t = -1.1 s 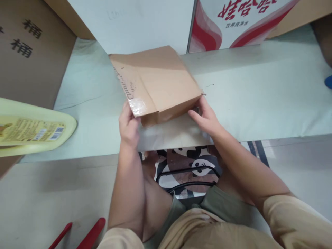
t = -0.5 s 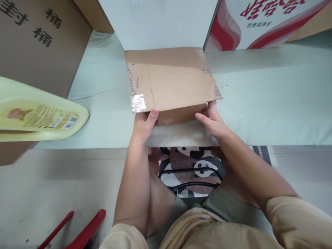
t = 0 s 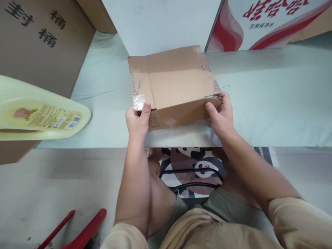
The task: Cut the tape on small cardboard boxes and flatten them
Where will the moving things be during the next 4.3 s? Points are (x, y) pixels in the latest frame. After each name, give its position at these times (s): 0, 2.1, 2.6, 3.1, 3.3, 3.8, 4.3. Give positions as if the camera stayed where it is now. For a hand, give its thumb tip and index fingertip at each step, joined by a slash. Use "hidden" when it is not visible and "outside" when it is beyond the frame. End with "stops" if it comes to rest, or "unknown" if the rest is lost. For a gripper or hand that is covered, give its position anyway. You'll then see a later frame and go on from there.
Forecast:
small brown cardboard box: (174, 86) (160, 83) (178, 102) (182, 110) (179, 107) (183, 116) (172, 96)
right hand: (207, 103)/(209, 96) (215, 110)/(205, 106) (267, 92)/(215, 94) unknown

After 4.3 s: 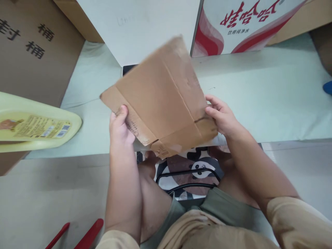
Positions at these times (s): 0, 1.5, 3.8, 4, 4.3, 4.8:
small brown cardboard box: (162, 100) outside hidden hidden hidden hidden
small brown cardboard box: (82, 21) (82, 21) hidden (42, 23) (46, 92) (97, 126)
left hand: (125, 104)/(124, 102) (121, 95)/(132, 105) (83, 111)/(91, 117) (78, 112)/(89, 117) (51, 138)/(58, 138) (64, 119)/(89, 106)
right hand: (204, 107)/(198, 100) outside unknown

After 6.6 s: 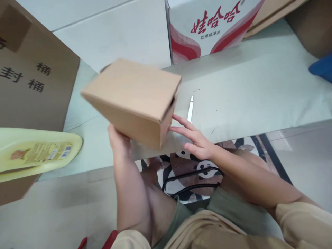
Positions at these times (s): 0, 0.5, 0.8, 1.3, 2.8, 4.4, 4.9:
small brown cardboard box: (137, 100) (155, 110) (156, 109) (156, 109) (161, 103) (163, 103) (154, 99)
white utility knife: (190, 111) (190, 111) (190, 111) (193, 111) (190, 140) (201, 104) (189, 106)
right hand: (183, 148)/(167, 129) (186, 145)/(174, 132) (190, 126)/(182, 115) (195, 121)/(191, 117) (187, 138)/(184, 144) (194, 114)/(194, 103) (186, 121)/(184, 116)

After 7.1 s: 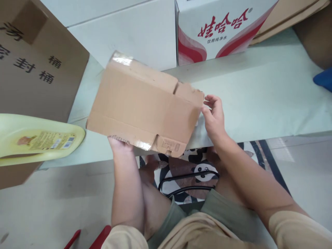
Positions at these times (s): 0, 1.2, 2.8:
small brown cardboard box: (145, 105) outside (180, 55)
left hand: (107, 116)/(122, 111) (131, 118)/(135, 120) (87, 136)/(87, 121)
right hand: (201, 106)/(203, 96) outside (89, 142)/(91, 135)

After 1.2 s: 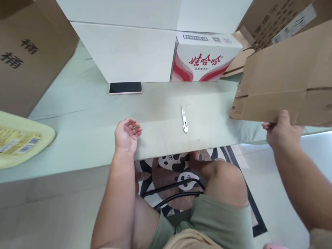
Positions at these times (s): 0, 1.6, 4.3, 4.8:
small brown cardboard box: (288, 80) (233, 65) stops
left hand: (128, 120)/(133, 122) (69, 136)/(74, 118) (79, 142)/(76, 139) (79, 142)/(77, 131)
right hand: (281, 113)/(286, 115) (70, 144)/(71, 137) unknown

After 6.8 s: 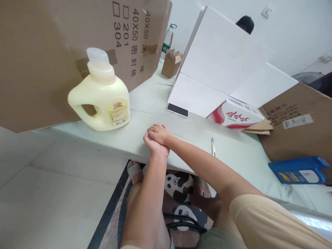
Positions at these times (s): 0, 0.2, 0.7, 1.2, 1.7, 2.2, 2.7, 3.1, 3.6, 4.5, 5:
small brown cardboard box: (171, 64) (171, 64) (171, 64) (171, 64) (171, 64) (171, 64) (171, 64) (171, 64) (152, 74) (194, 139) (207, 136)
white utility knife: (213, 147) (213, 147) (213, 147) (213, 147) (215, 147) (209, 146) (209, 150) (181, 104) (157, 74) (241, 160) (245, 160)
left hand: (147, 131)/(156, 124) (148, 131)/(157, 123) (149, 130)/(159, 123) (159, 128)/(170, 124) (181, 126)/(190, 128) (190, 130)/(198, 133) (167, 124)/(174, 126) (149, 119)/(156, 118) (136, 118)/(143, 117) (175, 117)/(180, 116) (183, 124)/(184, 125)

